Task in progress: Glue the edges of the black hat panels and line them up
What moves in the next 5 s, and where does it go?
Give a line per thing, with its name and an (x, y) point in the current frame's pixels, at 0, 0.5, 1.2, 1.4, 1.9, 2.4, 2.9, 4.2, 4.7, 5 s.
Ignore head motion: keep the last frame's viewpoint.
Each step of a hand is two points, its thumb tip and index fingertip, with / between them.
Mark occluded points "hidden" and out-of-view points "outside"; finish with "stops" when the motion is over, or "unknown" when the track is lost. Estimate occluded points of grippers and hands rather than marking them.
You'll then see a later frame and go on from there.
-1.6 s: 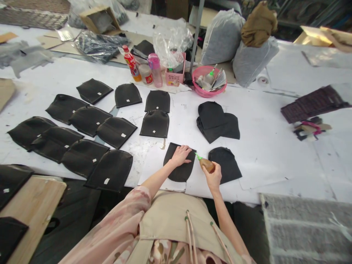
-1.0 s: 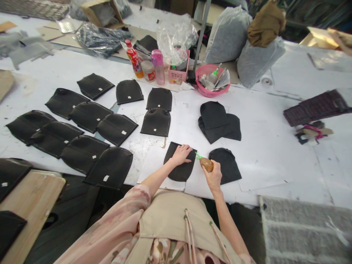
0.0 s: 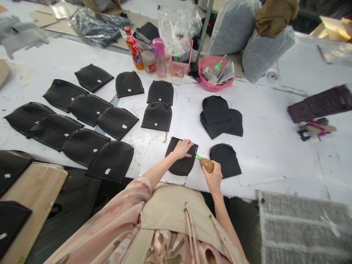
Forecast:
glue squeeze bottle with green nozzle: (206, 164) (205, 170) (204, 178) (204, 180) (203, 183) (203, 185) (200, 189) (204, 190) (210, 189) (208, 188)
left hand: (191, 156)/(193, 145) (191, 156)/(193, 146) (190, 156)/(193, 145) (190, 155)/(193, 145) (189, 156)/(191, 149) (184, 174)/(188, 165) (183, 173)/(188, 165) (185, 171)/(189, 164) (194, 167)/(195, 160) (194, 167)/(195, 160)
right hand: (204, 166)/(210, 161) (203, 171)/(209, 166) (201, 179)/(208, 175) (201, 181)/(208, 177) (200, 183)/(207, 179) (199, 186)/(206, 181) (197, 190)/(204, 185) (202, 192)/(208, 187) (208, 191)/(215, 189) (205, 189)/(212, 186)

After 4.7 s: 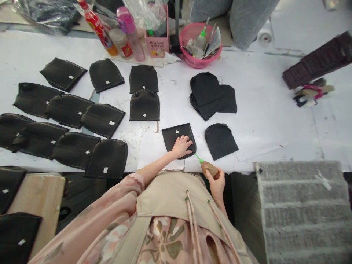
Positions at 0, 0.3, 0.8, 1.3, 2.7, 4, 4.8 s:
glue squeeze bottle with green nozzle: (209, 169) (206, 169) (205, 169) (206, 168) (200, 171) (192, 170) (192, 171)
left hand: (191, 152)/(191, 144) (191, 151)/(191, 145) (191, 151)/(192, 144) (192, 150)/(192, 142) (181, 156)/(184, 149) (180, 153)/(184, 149) (180, 153)/(184, 149)
right hand: (207, 171)/(214, 168) (204, 170)/(211, 166) (202, 170)/(209, 165) (202, 168)/(209, 165) (197, 174)/(204, 168) (189, 172)/(196, 166) (190, 173)/(196, 167)

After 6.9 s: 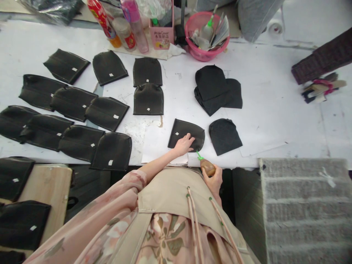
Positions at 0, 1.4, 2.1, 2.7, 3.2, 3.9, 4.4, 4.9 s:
glue squeeze bottle with green nozzle: (207, 167) (200, 166) (191, 163) (185, 160) (184, 159) (214, 159) (211, 149) (209, 139)
black hat panel with white sticker: (186, 136) (188, 136) (189, 136) (190, 137) (190, 137) (187, 139) (167, 139) (141, 132)
left hand: (192, 149)/(194, 140) (172, 138)/(172, 133) (174, 138)/(174, 135) (174, 138)/(174, 136) (174, 138)/(174, 135) (175, 139)/(174, 138) (159, 148)/(160, 133) (142, 141)/(132, 131)
right hand: (204, 168)/(212, 165) (196, 168)/(204, 163) (188, 165)/(195, 160) (182, 162)/(189, 156) (182, 162)/(188, 155) (218, 162)/(212, 154) (216, 151)/(211, 146) (214, 139)/(209, 136)

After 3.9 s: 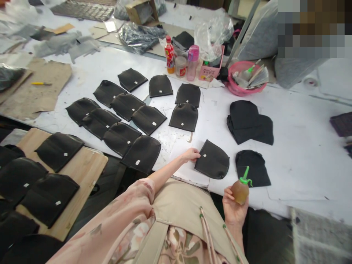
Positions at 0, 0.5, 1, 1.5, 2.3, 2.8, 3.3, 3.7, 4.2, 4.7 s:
glue squeeze bottle with green nozzle: (240, 191) (238, 179) (237, 168) (239, 167) (243, 162) (259, 169) (279, 167) (282, 171) (284, 173) (295, 171)
black hat panel with white sticker: (212, 161) (195, 155) (175, 143) (177, 143) (176, 146) stops
stack of black fabric pieces: (244, 117) (244, 117) (244, 117) (244, 117) (244, 117) (248, 118) (251, 154) (254, 167) stops
left hand: (199, 157)/(199, 157) (185, 162)/(189, 148) (173, 152)/(167, 140) (176, 155)/(172, 154) (211, 148)/(209, 145) (231, 123)/(227, 119) (231, 148)/(231, 142) (234, 159)/(234, 153) (232, 132)/(225, 129) (231, 131)/(227, 131)
right hand: (246, 195)/(238, 185) (244, 183)/(237, 176) (243, 169)/(236, 164) (243, 168)/(237, 164) (250, 164)/(246, 162) (266, 170)/(262, 169) (287, 170)/(282, 168) (290, 173)/(285, 172) (292, 176)/(288, 174) (302, 174)/(296, 170)

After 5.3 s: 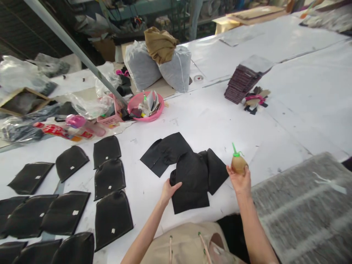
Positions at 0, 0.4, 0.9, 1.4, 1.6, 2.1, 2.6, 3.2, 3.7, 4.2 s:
glue squeeze bottle with green nozzle: (239, 164) (264, 162) (247, 161) (233, 179) (242, 185) (209, 172) (178, 161) (200, 134) (229, 170) (206, 176)
stack of black fabric pieces: (190, 183) (185, 174) (185, 164) (188, 171) (197, 173) (217, 180) stops
black rounded fabric piece: (217, 171) (217, 171) (217, 171) (212, 184) (220, 188) (239, 198) stops
black rounded fabric piece: (176, 147) (176, 147) (176, 147) (176, 147) (176, 147) (176, 147) (173, 146) (191, 137) (211, 154) (211, 154)
black hat panel with white sticker: (154, 158) (154, 158) (154, 158) (154, 158) (154, 158) (154, 158) (153, 158) (154, 160) (154, 179) (161, 189)
left hand: (182, 181)/(177, 180) (178, 178)/(177, 172) (181, 174)/(179, 173) (179, 177)/(179, 175) (191, 180)/(189, 176) (177, 174)/(174, 171) (166, 173)/(160, 168) (157, 176)/(159, 172) (157, 193)/(156, 187) (176, 205)/(178, 199)
right hand: (244, 164)/(240, 163) (269, 164)/(261, 162) (252, 161)/(245, 160) (238, 180)/(232, 176) (247, 186)/(242, 181) unknown

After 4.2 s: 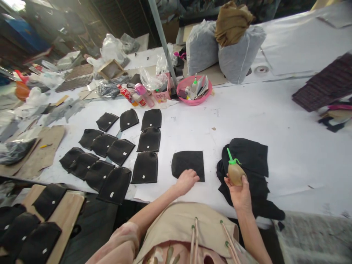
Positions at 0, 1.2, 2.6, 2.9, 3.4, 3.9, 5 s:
glue squeeze bottle with green nozzle: (236, 173) (240, 173) (222, 173) (216, 175) (212, 169) (208, 166) (208, 171)
black hat panel with white sticker: (188, 165) (185, 166) (183, 177) (182, 173) stops
left hand: (195, 185)/(198, 181) (200, 146)/(203, 147) (191, 159)/(187, 159) (192, 164)/(192, 159) (196, 169)/(194, 157) stops
right hand: (243, 176)/(238, 172) (246, 176)/(239, 172) (228, 175)/(225, 172) (219, 176)/(220, 176) (209, 172)/(217, 166) (207, 169)/(211, 161) (209, 173)/(209, 166)

